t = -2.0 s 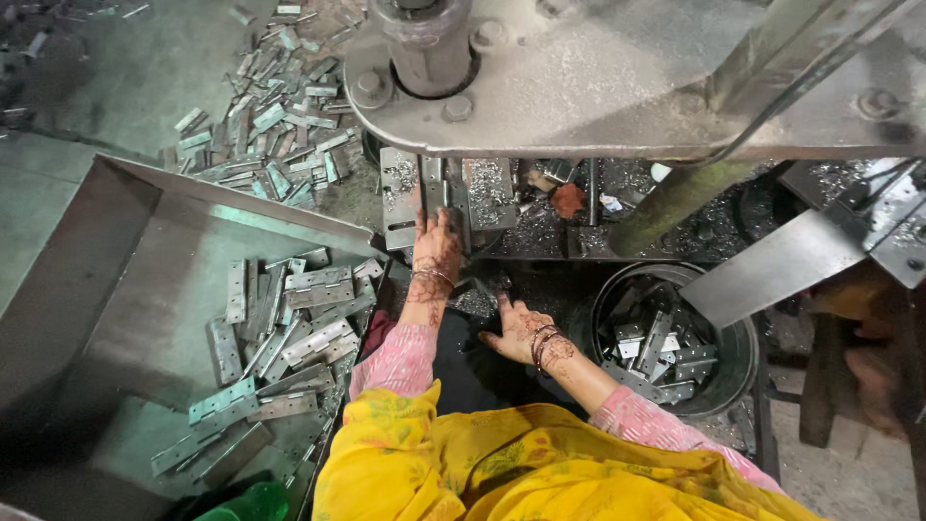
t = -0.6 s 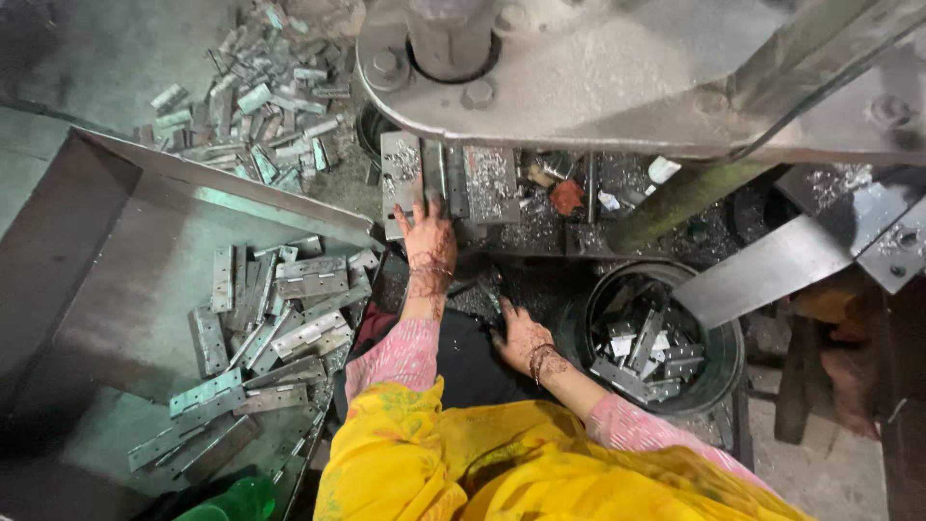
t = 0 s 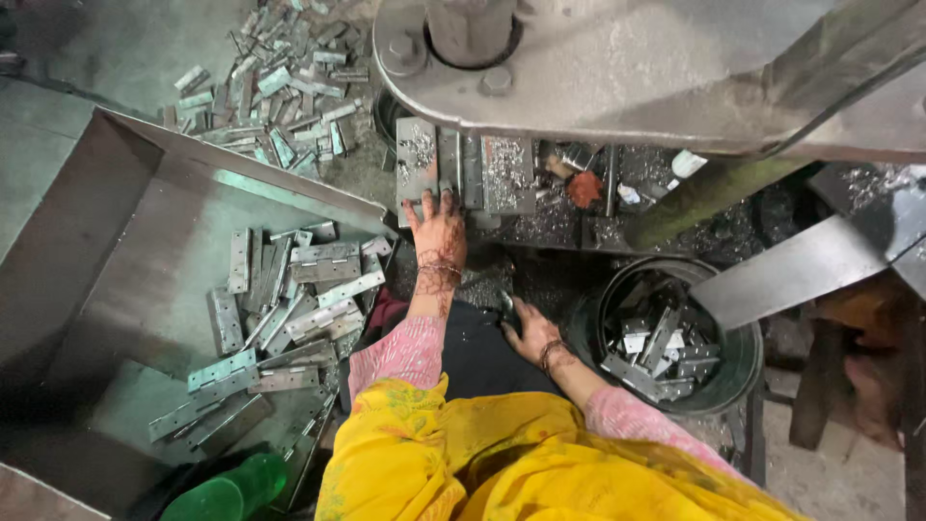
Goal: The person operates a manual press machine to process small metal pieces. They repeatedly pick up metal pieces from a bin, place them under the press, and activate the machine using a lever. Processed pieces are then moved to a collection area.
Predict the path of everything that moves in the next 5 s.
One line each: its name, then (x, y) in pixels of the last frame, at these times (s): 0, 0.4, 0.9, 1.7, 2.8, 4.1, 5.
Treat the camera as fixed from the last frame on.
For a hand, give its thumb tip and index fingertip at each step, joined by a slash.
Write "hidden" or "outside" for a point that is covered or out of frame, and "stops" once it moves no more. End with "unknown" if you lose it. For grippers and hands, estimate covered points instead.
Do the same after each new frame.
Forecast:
bent metal lever with black grip: (505, 298) (498, 288) (500, 295) (502, 295) (503, 302) (495, 293) (488, 284)
steel butt hinge: (459, 166) (455, 171) (456, 167) (459, 158) (456, 164) (459, 207) (461, 220)
left hand: (455, 225)/(455, 206) (455, 218)/(454, 209) (452, 213)/(451, 194) (454, 207)/(455, 193) (449, 199)/(449, 178) (450, 248)/(453, 228) (439, 240)/(424, 205)
right hand: (505, 331)/(515, 300) (494, 326)/(507, 293) (496, 327)/(511, 290) (499, 328)/(513, 291) (500, 339)/(513, 304) (496, 331)/(509, 289) (489, 260)/(481, 244)

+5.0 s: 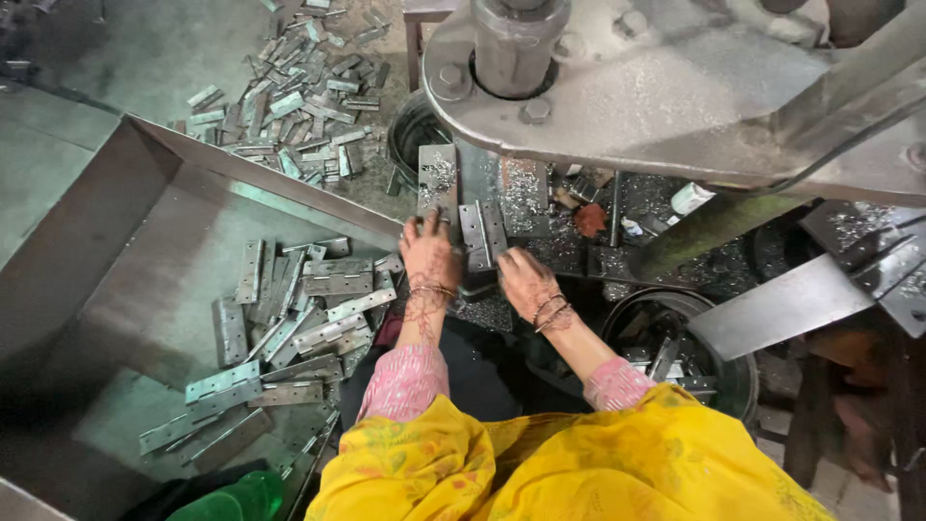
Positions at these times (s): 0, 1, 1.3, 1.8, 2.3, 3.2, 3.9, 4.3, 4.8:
bent metal lever with black grip: (505, 297) (513, 315) (511, 312) (514, 322) (512, 315) (514, 316) (498, 288) stops
steel butt hinge: (483, 233) (478, 205) (474, 206) (477, 197) (477, 180) (478, 172) (474, 162) stops
left hand: (458, 252)/(445, 217) (477, 256)/(472, 241) (471, 254)/(469, 242) (478, 251)/(475, 232) (469, 236)/(474, 217) (469, 215)/(469, 194) (299, 355)/(283, 341) (313, 352)/(316, 333) (301, 353)/(306, 325)
right hand: (507, 274)/(500, 258) (526, 377)/(536, 325) (528, 374)/(540, 323) (527, 374)/(538, 330) (525, 375)/(537, 328) (522, 371)/(536, 325) (524, 347)/(532, 299) stops

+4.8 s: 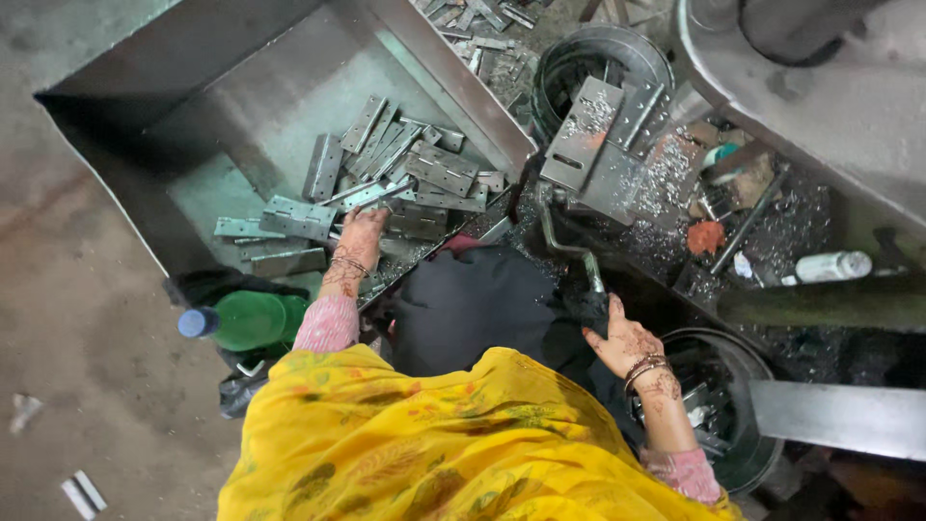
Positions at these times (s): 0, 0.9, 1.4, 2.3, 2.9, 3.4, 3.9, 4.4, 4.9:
bent metal lever with black grip: (592, 266) (604, 283) (605, 284) (590, 281) (588, 285) (580, 299) (578, 300) (582, 288) (581, 286)
steel butt hinge: (409, 219) (617, 192) (622, 160) (613, 164) (612, 165) (613, 162) (617, 160) (610, 157) (622, 136)
left hand: (372, 234)/(388, 210) (568, 220)/(593, 210) (568, 221)/(588, 206) (579, 210)/(596, 200) (578, 213)/(580, 203) (582, 209)/(588, 192) (579, 213)/(586, 192) (571, 208)/(577, 198) (584, 192)/(585, 179)
right hand: (586, 332)/(616, 292) (585, 341)/(620, 300) (582, 341)/(615, 300) (581, 336)/(608, 303) (581, 344)/(610, 309) (566, 352)/(597, 317) (571, 348)/(596, 315) (572, 342)/(598, 307) (566, 339)/(595, 303)

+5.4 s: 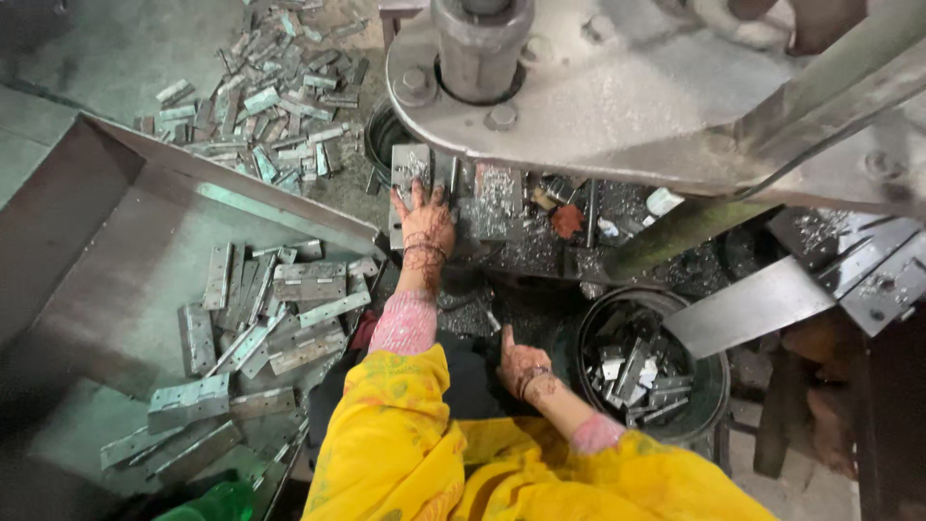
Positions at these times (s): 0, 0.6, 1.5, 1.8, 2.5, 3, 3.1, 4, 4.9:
steel butt hinge: (453, 179) (453, 178) (452, 182) (452, 184) (453, 214) (455, 220) (455, 221) (499, 224) (458, 239)
left hand: (444, 217)/(445, 203) (447, 211)/(447, 201) (448, 267)/(445, 261) (446, 239)/(443, 220) (457, 273)/(450, 260) (446, 268)/(450, 254) (447, 269)/(450, 253) (442, 231)/(440, 208) (454, 269)/(459, 250)
right hand: (500, 365)/(511, 322) (502, 367)/(513, 324) (506, 352)/(510, 311) (509, 356)/(513, 314) (507, 359)/(510, 318) (506, 361)/(511, 317) (507, 361)/(511, 317) (523, 245)/(533, 225) (485, 310)/(476, 267)

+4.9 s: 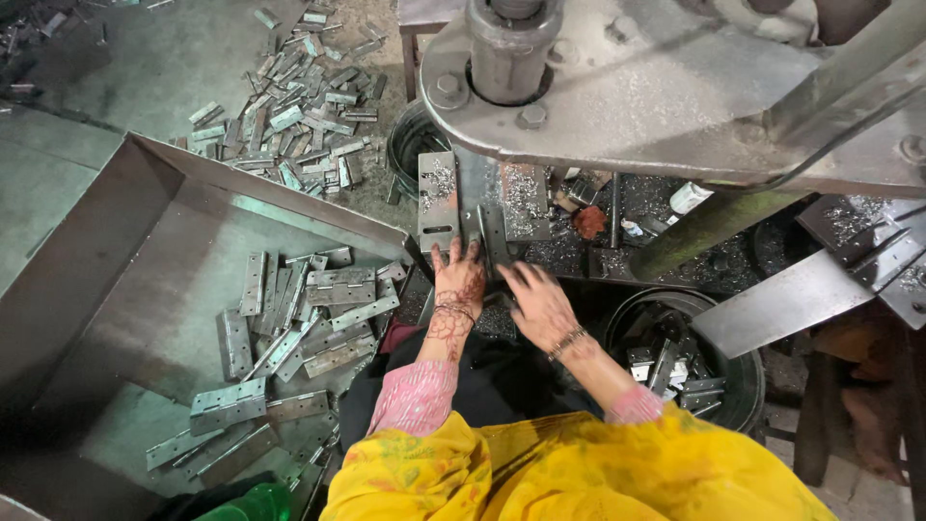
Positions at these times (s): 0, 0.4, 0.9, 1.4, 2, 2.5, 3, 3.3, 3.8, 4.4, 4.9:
bent metal lever with black grip: (511, 308) (519, 314) (519, 322) (515, 315) (518, 304) (514, 314) (518, 311) (517, 315) (500, 293) (502, 300) (504, 303)
steel butt hinge: (485, 240) (481, 218) (483, 215) (475, 205) (479, 189) (477, 176) (477, 180) (477, 165) stops
tarnished steel butt hinge: (340, 355) (340, 355) (340, 355) (340, 355) (340, 355) (340, 355) (340, 355) (340, 355) (340, 346) (339, 331) (330, 299)
left hand: (480, 270)/(484, 251) (471, 250)/(476, 248) (473, 262)/(481, 239) (471, 245)/(471, 234) (484, 251)/(478, 242) (479, 240)/(475, 219) (470, 229)/(469, 209) (471, 219)/(468, 207) (345, 319)/(339, 303) (326, 339)/(308, 342) (330, 302)/(333, 284)
right hand: (514, 310)/(505, 268) (528, 375)/(546, 316) (532, 381)/(545, 335) (531, 371)/(541, 321) (535, 365)/(544, 312) (527, 375)/(536, 327) (533, 368)/(542, 317) (531, 369)/(539, 323) (532, 349)/(536, 301) (528, 353)/(534, 305) (525, 361)/(533, 310)

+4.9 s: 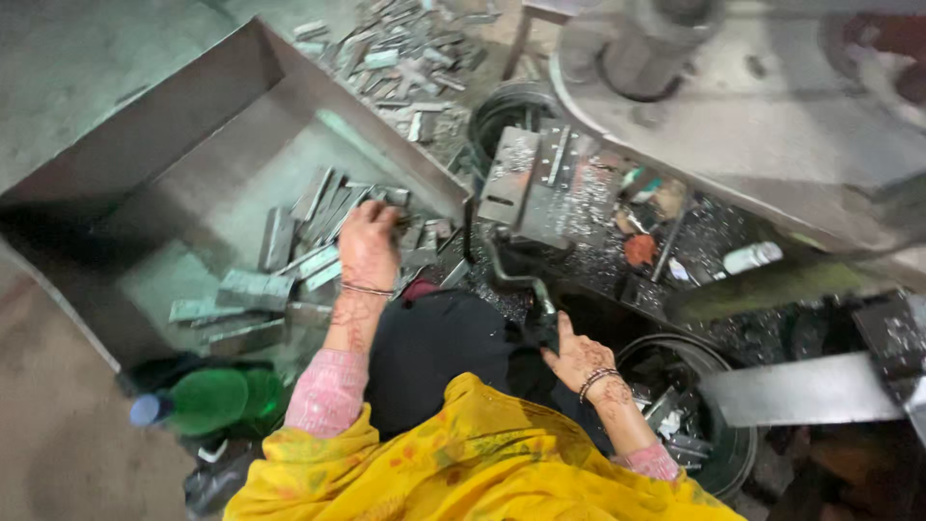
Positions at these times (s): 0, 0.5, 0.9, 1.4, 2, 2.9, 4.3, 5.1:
bent metal lever with black grip: (541, 292) (554, 303) (544, 313) (543, 304) (540, 315) (541, 308) (545, 302) (541, 295)
tarnished steel butt hinge: (394, 227) (559, 208) (551, 196) (546, 195) (547, 183) (560, 172) (547, 217) (583, 216)
left hand: (389, 231)/(399, 215) (527, 257)/(536, 246) (526, 243)/(530, 229) (528, 240)/(530, 229) (524, 241)/(525, 228) (521, 219)/(529, 199) (511, 256)/(513, 243) (510, 215)/(515, 192)
right hand: (543, 353)/(566, 309) (550, 360)/(572, 315) (537, 370)/(563, 325) (544, 365)/(566, 319) (533, 368)/(557, 325) (538, 365)/(560, 323) (539, 358)/(562, 315) (591, 260)/(605, 241)

